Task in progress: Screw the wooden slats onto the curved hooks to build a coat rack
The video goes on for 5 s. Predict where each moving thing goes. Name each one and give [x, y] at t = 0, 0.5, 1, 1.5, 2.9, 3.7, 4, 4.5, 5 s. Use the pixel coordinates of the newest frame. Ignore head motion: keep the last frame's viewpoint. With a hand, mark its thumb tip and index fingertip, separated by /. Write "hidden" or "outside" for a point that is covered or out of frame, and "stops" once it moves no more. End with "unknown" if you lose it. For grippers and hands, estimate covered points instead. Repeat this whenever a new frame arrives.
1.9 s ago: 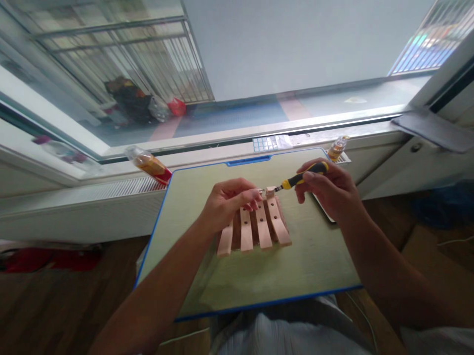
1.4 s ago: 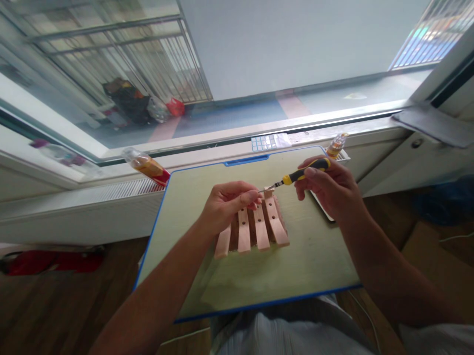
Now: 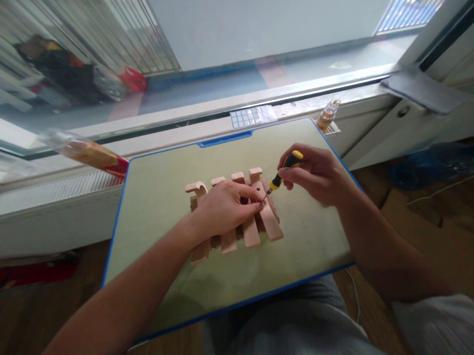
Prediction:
yellow and black screwdriver: [281, 174] [270, 181] [269, 184] [266, 185] [260, 182] [252, 185] [256, 183] [259, 191] [261, 200]
small metal screw: [263, 201] [257, 205] [258, 206] [257, 206] hidden hidden hidden hidden [259, 213]
left hand: [261, 204]/[265, 205] [256, 206]/[261, 208] [257, 207]/[262, 204] [256, 207]/[260, 208] [256, 206]/[258, 208] [257, 209]/[251, 214] [260, 211]/[261, 211] [267, 215]/[263, 217] [266, 214]/[268, 210]
right hand: [276, 176]/[281, 175] [267, 179]/[272, 181] [263, 183]/[270, 184] [261, 185]/[268, 185] [251, 190]/[261, 186] [242, 201]/[257, 194] [243, 205]/[259, 191] [247, 214]/[256, 192] [267, 195]/[249, 191]

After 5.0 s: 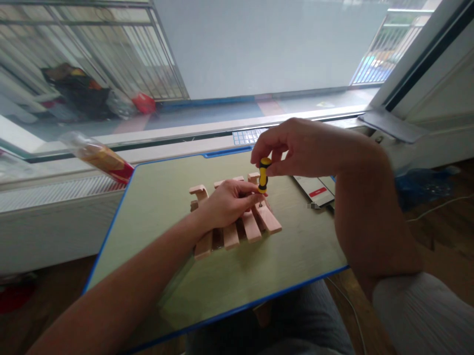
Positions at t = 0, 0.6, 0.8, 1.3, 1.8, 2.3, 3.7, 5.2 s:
left hand: [266, 197]/[267, 199] [266, 196]/[258, 190] [264, 192]/[255, 186] [262, 191]/[260, 185] stops
right hand: [269, 174]/[256, 168] [250, 177]/[262, 171] [248, 177]/[267, 170] [249, 175]/[250, 160] [257, 171]/[250, 172] [249, 172]/[270, 166] [261, 177]/[262, 173] [260, 172]/[261, 169]

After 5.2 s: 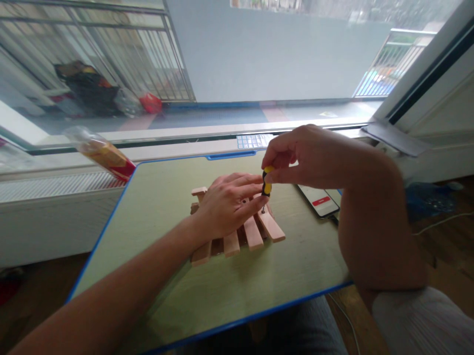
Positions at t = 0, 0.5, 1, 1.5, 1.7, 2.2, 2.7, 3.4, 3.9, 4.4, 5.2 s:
right hand: [270, 178]/[270, 175] [265, 177]/[288, 173] [264, 178]/[291, 173] [274, 179]/[266, 180] [275, 179]/[268, 180] [268, 181]/[280, 177] [263, 180]/[288, 176] [277, 180]/[266, 180] [271, 184]/[275, 181] [262, 175]/[287, 175] [276, 182]/[271, 181]

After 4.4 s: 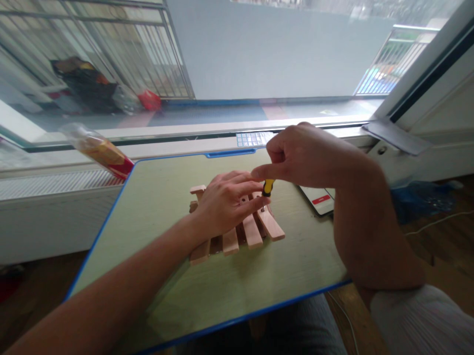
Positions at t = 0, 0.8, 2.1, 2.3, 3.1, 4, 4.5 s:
left hand: [269, 201]/[266, 194] [268, 200]/[268, 194] [250, 207]/[264, 210] [254, 206]/[264, 209] [267, 203]/[266, 203] [273, 203]/[271, 200] [272, 201]/[270, 201]
right hand: [261, 173]/[286, 173] [276, 180]/[271, 179] [268, 175]/[281, 175] [266, 176]/[281, 175] [262, 184]/[265, 175] [276, 174]/[287, 173] [266, 176]/[277, 169]

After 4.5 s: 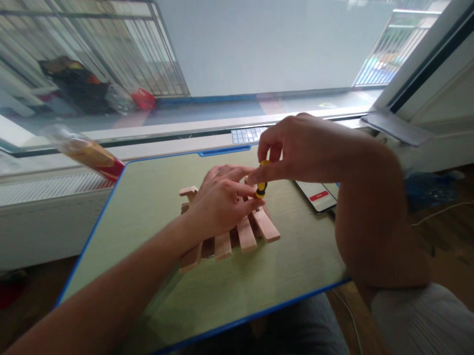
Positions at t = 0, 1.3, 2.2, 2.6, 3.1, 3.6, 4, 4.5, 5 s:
left hand: [264, 202]/[262, 201] [259, 203]/[259, 203] [261, 203]/[260, 197] [266, 198]/[260, 192] [261, 197]/[261, 195] [260, 196]/[259, 196] [264, 198]/[258, 188] stops
right hand: [253, 176]/[267, 167] [251, 176]/[260, 163] [254, 173]/[269, 175] [256, 169]/[278, 170] [264, 171]/[253, 165] [260, 172]/[263, 175] [257, 168]/[277, 168] [252, 168]/[276, 171] [259, 170]/[253, 167]

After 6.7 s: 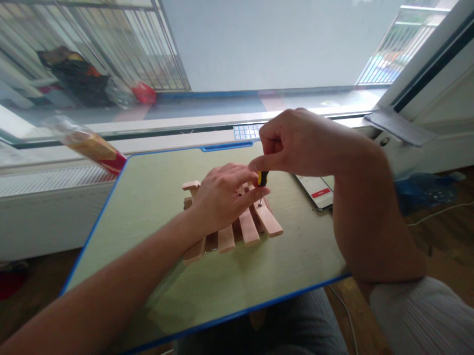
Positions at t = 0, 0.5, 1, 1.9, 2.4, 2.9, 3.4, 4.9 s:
right hand: [255, 168]/[276, 165] [264, 168]/[254, 163] [268, 165]/[270, 167] [254, 164]/[272, 164] [264, 165]/[263, 165] [260, 163]/[276, 163] [251, 169]/[265, 165] [256, 166]/[274, 163]

